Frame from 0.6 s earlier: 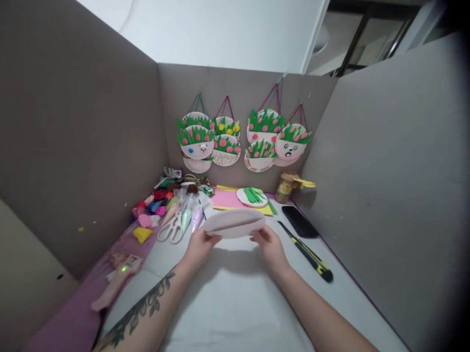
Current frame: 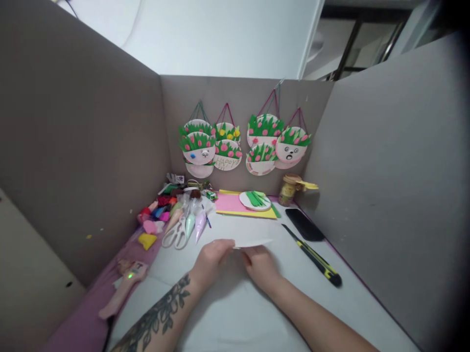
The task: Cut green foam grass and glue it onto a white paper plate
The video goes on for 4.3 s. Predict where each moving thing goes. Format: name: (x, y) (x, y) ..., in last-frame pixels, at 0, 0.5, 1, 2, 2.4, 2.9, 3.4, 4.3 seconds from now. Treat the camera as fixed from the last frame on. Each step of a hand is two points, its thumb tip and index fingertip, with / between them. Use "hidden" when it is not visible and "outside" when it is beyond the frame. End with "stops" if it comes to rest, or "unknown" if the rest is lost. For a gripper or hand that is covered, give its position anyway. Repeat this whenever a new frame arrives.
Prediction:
white paper plate: (242, 242) (257, 247) (254, 247) (253, 244) (254, 245) (252, 238) stops
left hand: (229, 251)/(236, 246) (226, 252)/(237, 246) (225, 249)/(234, 246) (236, 261)/(244, 258) (235, 260)/(241, 259) (231, 248)/(234, 249) (228, 246)/(232, 247) (233, 252)/(243, 244)
right hand: (246, 251)/(237, 244) (242, 254)/(237, 249) (241, 254)/(235, 241) (250, 260)/(245, 243) (245, 262)/(242, 247) (247, 251)/(239, 243) (252, 245)/(244, 239) (257, 245)/(250, 240)

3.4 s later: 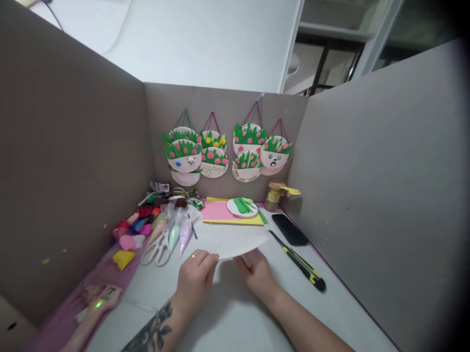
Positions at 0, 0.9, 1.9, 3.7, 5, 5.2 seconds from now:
white paper plate: (236, 245) (237, 249) (214, 223) (225, 256) stops
pink hot glue gun: (95, 311) (95, 311) (95, 311) hidden (261, 239) (259, 238)
left hand: (214, 259)/(218, 260) (219, 265)/(229, 256) (204, 240)/(198, 242) unknown
right hand: (239, 256)/(230, 251) (243, 256)/(235, 253) (251, 244)/(253, 246) (246, 249)/(246, 241) (250, 240)/(252, 237) (247, 240)/(249, 238)

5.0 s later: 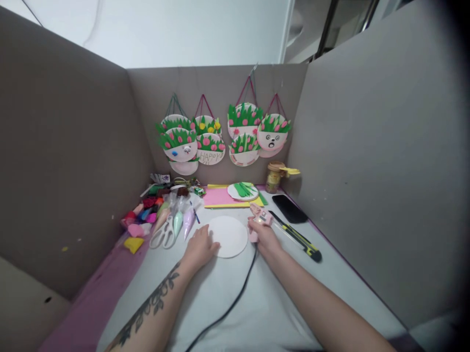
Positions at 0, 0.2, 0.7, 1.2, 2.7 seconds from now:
pink hot glue gun: (258, 219) (256, 218) (258, 222) (250, 215) (219, 197)
left hand: (216, 244)/(210, 227) (221, 248)/(216, 229) (223, 251)/(229, 234) (236, 241)/(240, 246) (198, 230)/(202, 229)
right hand: (248, 221)/(251, 218) (245, 221)/(248, 220) (251, 224)/(254, 224) (247, 225)/(246, 222) (209, 204)/(208, 207)

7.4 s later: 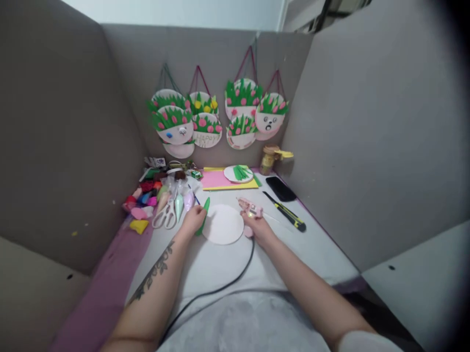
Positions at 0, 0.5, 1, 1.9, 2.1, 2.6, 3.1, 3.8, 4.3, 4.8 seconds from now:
pink hot glue gun: (250, 211) (246, 195) (243, 197) (242, 197) (242, 198) (241, 199) (241, 198) (240, 199) stops
bunch of green foam grass strips: (203, 215) (200, 209) (209, 198) stops
left hand: (206, 210)/(204, 214) (202, 206)/(202, 208) (208, 195)/(208, 197) (205, 200)/(204, 200) (205, 201)/(204, 201) (203, 200)/(203, 202) (203, 201)/(203, 201) (204, 202)/(203, 197) (205, 188)/(200, 188) (202, 188)/(200, 189)
right hand: (241, 212)/(241, 203) (239, 192)/(240, 194) (236, 197)/(235, 199) (235, 198)/(234, 199) (234, 198)/(234, 199) (233, 200)/(232, 199) (232, 200)/(232, 199) (231, 201)/(231, 201) stops

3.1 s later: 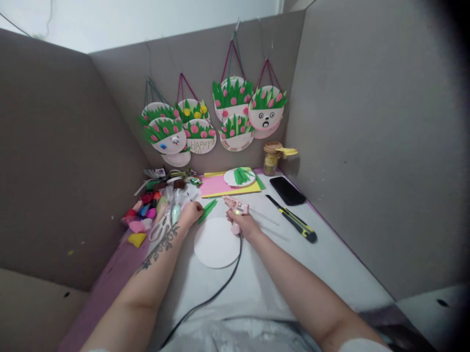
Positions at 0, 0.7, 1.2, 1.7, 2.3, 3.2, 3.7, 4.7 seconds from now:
pink hot glue gun: (237, 209) (236, 210) (234, 211) (233, 212) (234, 213) (235, 215) (242, 215) (222, 235)
single green foam grass strip: hidden hidden hidden (198, 204) (181, 215) (185, 218) (192, 219) (198, 227)
left hand: (202, 212)/(202, 212) (203, 213)/(202, 207) (201, 199)/(197, 198) (199, 199)/(196, 200) (178, 206)/(178, 204) (187, 217)/(184, 207) (189, 212)/(185, 211) (199, 215)/(197, 215)
right hand: (227, 212)/(229, 210) (226, 213)/(227, 212) (225, 216)/(226, 216) (225, 216)/(226, 216) (225, 216)/(226, 216) (226, 218)/(229, 216) (232, 213)/(231, 215) (211, 245)/(209, 235)

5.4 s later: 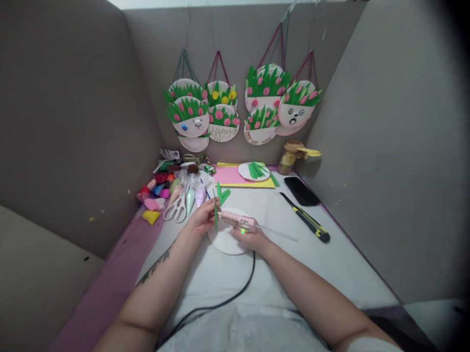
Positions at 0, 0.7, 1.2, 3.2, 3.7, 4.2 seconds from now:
pink hot glue gun: (241, 223) (240, 224) hidden hidden (238, 229) (263, 205)
single green foam grass strip: (216, 214) (215, 213) (214, 214) (209, 208) stops
left hand: (221, 203)/(217, 201) (219, 202)/(215, 202) (218, 201)/(214, 200) (211, 195)/(208, 197) (212, 195)/(207, 197) (214, 202)/(211, 202)

